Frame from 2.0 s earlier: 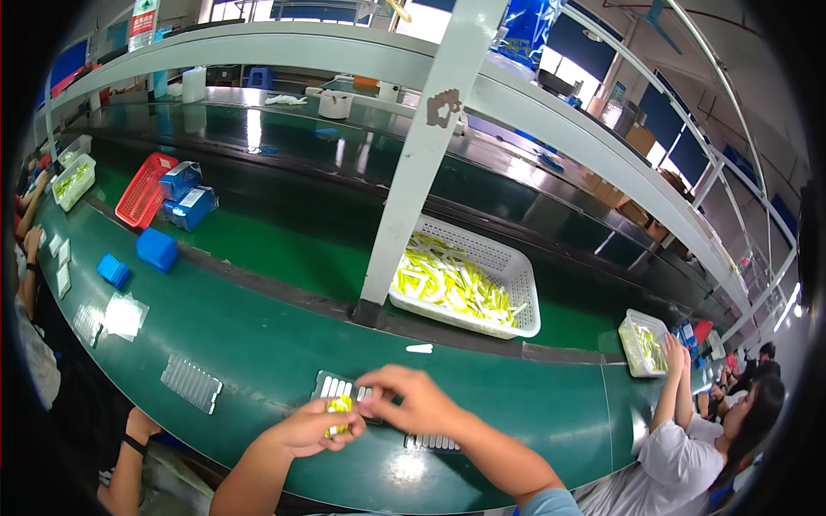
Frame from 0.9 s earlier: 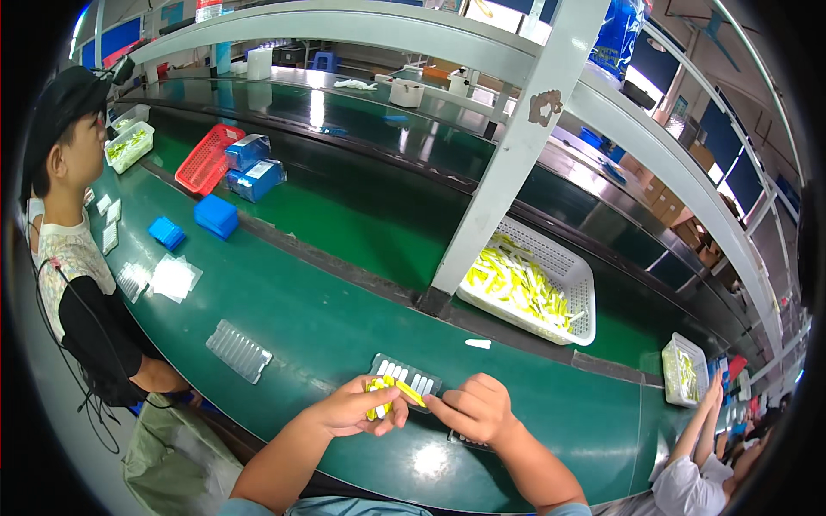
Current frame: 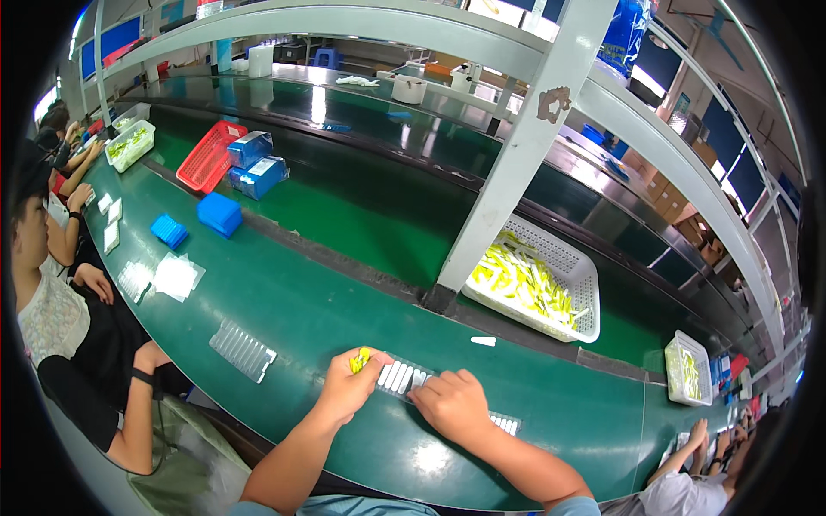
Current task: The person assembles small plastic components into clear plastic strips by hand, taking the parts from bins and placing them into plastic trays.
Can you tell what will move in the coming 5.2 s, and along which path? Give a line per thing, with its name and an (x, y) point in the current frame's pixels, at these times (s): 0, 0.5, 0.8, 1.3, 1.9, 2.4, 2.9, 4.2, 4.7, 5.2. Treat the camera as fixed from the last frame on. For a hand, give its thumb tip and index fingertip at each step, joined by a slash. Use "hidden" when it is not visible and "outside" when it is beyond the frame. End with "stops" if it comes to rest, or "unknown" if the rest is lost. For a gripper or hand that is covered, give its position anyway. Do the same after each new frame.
bunch of yellow-white plastic pieces: (360, 361) (365, 370) (326, 354) (260, 386) (340, 428) (372, 432) (393, 447) (369, 444) (388, 460) (380, 450)
clear plastic slotted tray: (404, 379) (410, 382) (405, 381) (375, 365) (230, 289) stops
clear plastic slotted tray: (501, 427) (501, 427) (501, 428) (449, 392) (285, 316) stops
clear plastic slotted tray: (243, 351) (243, 351) (243, 351) (266, 380) (344, 415) (418, 426) (460, 428) stops
clear plastic slotted tray: hidden hidden hidden hidden hidden hidden (241, 358) (369, 408) (385, 416) (385, 416)
yellow-white plastic piece: hidden hidden hidden hidden hidden hidden (411, 450) (436, 422) stops
left hand: (382, 357)/(389, 363) (388, 370)/(382, 358) (342, 352)/(333, 340) (283, 387)/(255, 368) (363, 434)/(333, 406) (397, 441)/(371, 423) (406, 452)/(424, 441) (371, 437)/(360, 408) (395, 466)/(414, 454) (395, 464)/(401, 453)
right hand: (419, 397)/(424, 396) (453, 418)/(466, 372) (496, 454)/(507, 416) (449, 417)/(464, 382) (304, 340)/(318, 300) (424, 451)/(428, 416) (454, 457)/(457, 437) (428, 448)/(438, 434) (429, 460)/(428, 442) (441, 433)/(438, 430)

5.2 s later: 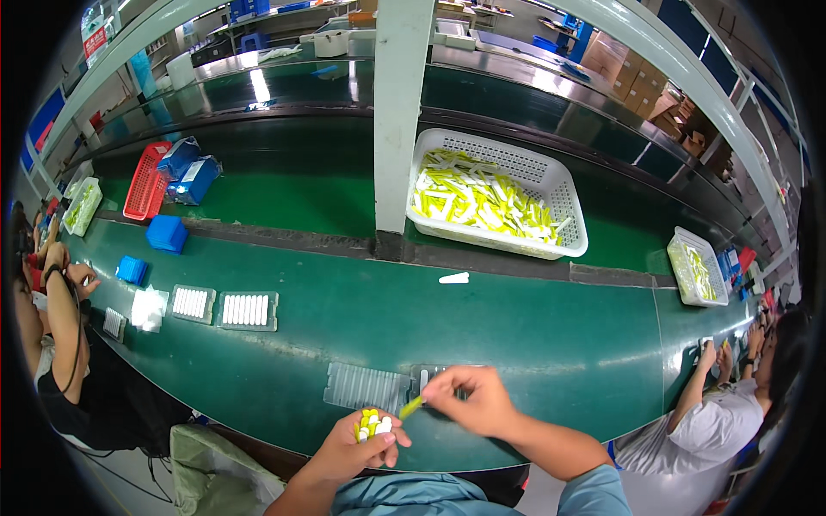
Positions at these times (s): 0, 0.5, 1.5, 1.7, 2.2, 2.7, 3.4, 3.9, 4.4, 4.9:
bunch of yellow-white plastic pieces: (372, 426) (367, 426) (383, 433) (377, 430) (387, 432) (384, 427) (396, 433) stops
yellow-white plastic piece: (412, 406) (431, 384) stops
yellow-white plastic piece: hidden hidden hidden (412, 426) (418, 422) (440, 386) stops
left hand: (390, 438)/(396, 424) (381, 438)/(391, 414) (399, 440)/(411, 433) (400, 431)/(405, 426) (405, 434)/(418, 426) (394, 430)/(406, 419) (407, 438)/(421, 426) stops
right hand: (426, 397)/(423, 394) (440, 376)/(444, 374) (431, 434)/(413, 421) (426, 437)/(414, 413) (427, 424)/(418, 417) (443, 412)/(442, 389) (458, 383)/(457, 380) (439, 405)/(437, 377) (470, 379)/(471, 380) (459, 416)/(460, 401)

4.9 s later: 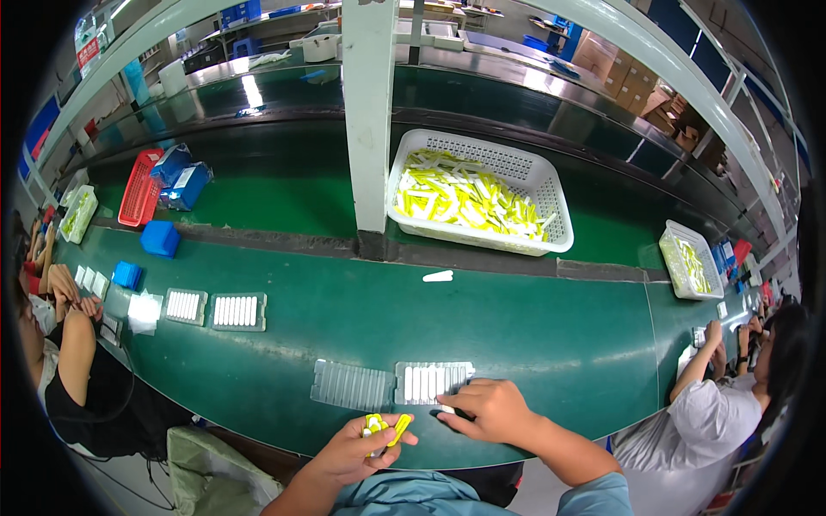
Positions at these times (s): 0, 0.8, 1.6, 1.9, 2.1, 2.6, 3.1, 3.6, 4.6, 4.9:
bunch of yellow-white plastic pieces: (383, 430) (393, 428) (388, 426) (386, 425) (388, 428) (382, 423) (402, 432) (386, 426) (364, 428) (335, 424)
yellow-white plastic piece: (401, 427) (439, 413) (440, 383) (440, 382) (440, 382) (440, 382) (440, 382) (440, 382) hidden hidden
yellow-white plastic piece: hidden hidden (422, 416) (419, 415) (423, 417) (449, 382) (449, 382) (449, 382) hidden hidden
yellow-white plastic piece: hidden hidden hidden hidden hidden (407, 418) (436, 422) (456, 382) hidden hidden
yellow-white plastic piece: hidden hidden hidden hidden hidden hidden hidden (413, 421) (389, 423) (359, 417)
left hand: (389, 433)/(407, 420) (406, 433)/(421, 425) (404, 429)/(416, 421) (400, 427)/(411, 419) (404, 431)/(415, 422) (398, 431)/(405, 416) (425, 438)/(436, 425) (406, 431)/(415, 418) (383, 433)/(395, 420) (354, 428)/(364, 415)
right hand: (447, 413)/(446, 398) (453, 402)/(450, 407) (452, 383)/(442, 360) (454, 384)/(441, 350) (439, 414)/(433, 398) (465, 405)/(464, 389) (453, 412)/(453, 401) (468, 425)/(466, 406) (451, 411)/(440, 372) (450, 406)/(441, 369)

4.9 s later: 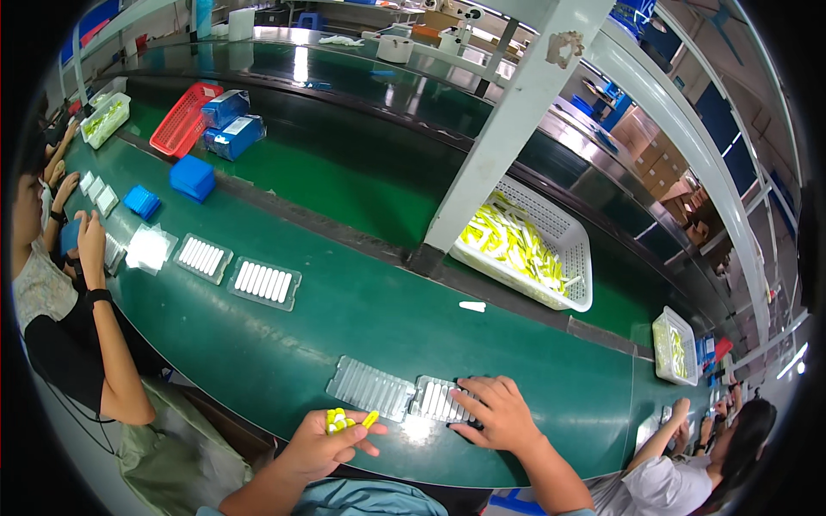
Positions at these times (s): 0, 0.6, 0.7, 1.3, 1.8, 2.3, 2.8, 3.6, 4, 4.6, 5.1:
bunch of yellow-white plastic pieces: (341, 422) (334, 413) (328, 412) (381, 426) (351, 421) (370, 427) (359, 423) (359, 422) (358, 428) (380, 438) (375, 436)
clear plastic slotted tray: (447, 401) (449, 343) stops
clear plastic slotted tray: (370, 388) (368, 385) (363, 388) (427, 407) stops
yellow-white plastic piece: (369, 421) (359, 410) (352, 409) (415, 425) (407, 402) stops
yellow-white plastic piece: hidden hidden hidden hidden hidden hidden (401, 421) (415, 405) stops
left hand: (362, 430)/(372, 419) (349, 428)/(359, 405) (343, 429)/(355, 404) (395, 438)/(413, 421) (366, 439)/(379, 404) (388, 442)/(397, 409) (374, 431)/(388, 416) (376, 443)/(385, 411) (372, 436)/(386, 414) (399, 457)/(409, 432) (392, 447)/(403, 425)
right hand: (455, 427)/(458, 390) (399, 404)/(400, 367) (385, 417)/(382, 387) (428, 424)/(425, 409) (407, 425)/(411, 410) (402, 438)/(399, 426) (434, 441)/(421, 435) (432, 409)/(424, 401) (432, 428)/(418, 413) (413, 440)/(407, 426) (417, 440)/(414, 429)

